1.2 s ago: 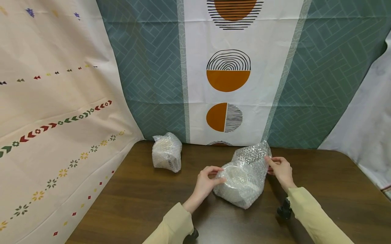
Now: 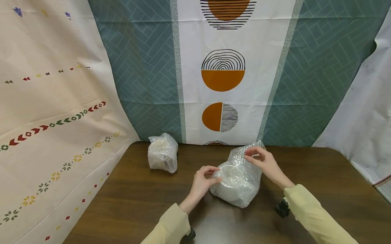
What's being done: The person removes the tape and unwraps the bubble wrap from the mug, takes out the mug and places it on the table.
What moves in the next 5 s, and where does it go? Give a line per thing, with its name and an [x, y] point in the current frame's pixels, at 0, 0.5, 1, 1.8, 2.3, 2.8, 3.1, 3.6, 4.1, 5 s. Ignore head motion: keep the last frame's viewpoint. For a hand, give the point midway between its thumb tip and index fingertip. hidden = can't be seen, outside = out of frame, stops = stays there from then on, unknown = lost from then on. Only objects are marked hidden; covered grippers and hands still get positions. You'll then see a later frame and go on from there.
clear bubble wrap sheet: [239, 176] [239, 176] [239, 176] [243, 179] [246, 181] [249, 182] [251, 183] stops
right hand: [244, 156] [237, 161] [234, 163] [240, 176] [252, 182] [265, 185] [272, 189] [278, 194] [282, 196] [285, 191]

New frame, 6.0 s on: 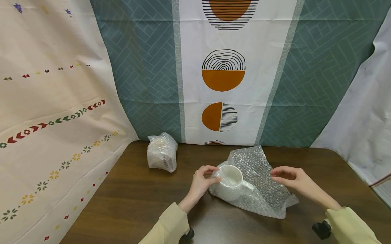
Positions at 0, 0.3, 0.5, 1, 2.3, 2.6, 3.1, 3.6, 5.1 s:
left hand: [218, 175] [218, 175] [217, 176] [217, 176] [217, 177] [217, 176] [219, 174] [219, 173] [200, 161]
right hand: [272, 176] [266, 173] [262, 173] [252, 171] [231, 178] stops

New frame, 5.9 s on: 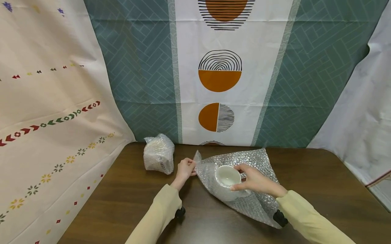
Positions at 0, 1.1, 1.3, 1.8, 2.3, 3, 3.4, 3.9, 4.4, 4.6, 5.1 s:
left hand: [193, 163] [189, 169] [188, 167] [192, 162] [203, 161] [217, 165] [219, 168] [219, 172] stops
right hand: [230, 179] [230, 180] [230, 180] [230, 180] [230, 180] [230, 180] [230, 180] [230, 179] [233, 174] stops

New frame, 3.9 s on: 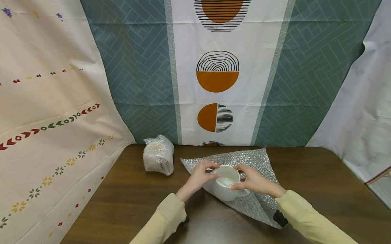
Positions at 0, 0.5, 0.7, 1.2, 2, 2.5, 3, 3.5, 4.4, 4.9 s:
clear bubble wrap sheet: [243, 187] [243, 187] [243, 187] [243, 187] [243, 188] [242, 188] [242, 188] [240, 188] [234, 190] [233, 190]
left hand: [218, 172] [218, 172] [218, 172] [218, 173] [218, 172] [212, 171] [205, 174] [197, 185] [186, 207] [185, 213]
right hand: [229, 179] [232, 174] stops

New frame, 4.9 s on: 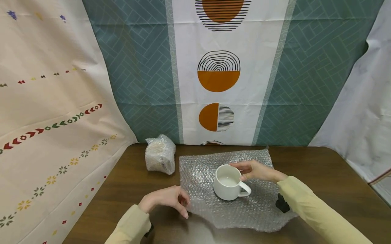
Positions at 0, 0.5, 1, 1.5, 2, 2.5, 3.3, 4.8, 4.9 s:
left hand: [187, 212] [191, 203] [198, 206] stops
right hand: [234, 172] [234, 172] [234, 172] [233, 172] [236, 173] [244, 180] [243, 188] stops

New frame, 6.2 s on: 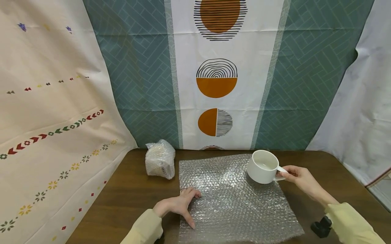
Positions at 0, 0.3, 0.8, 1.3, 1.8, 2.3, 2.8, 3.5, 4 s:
white ceramic mug: [263, 167] [273, 164] [284, 164] [292, 164] [295, 166] stops
right hand: [278, 173] [289, 171] [298, 171] [305, 172] [309, 174] stops

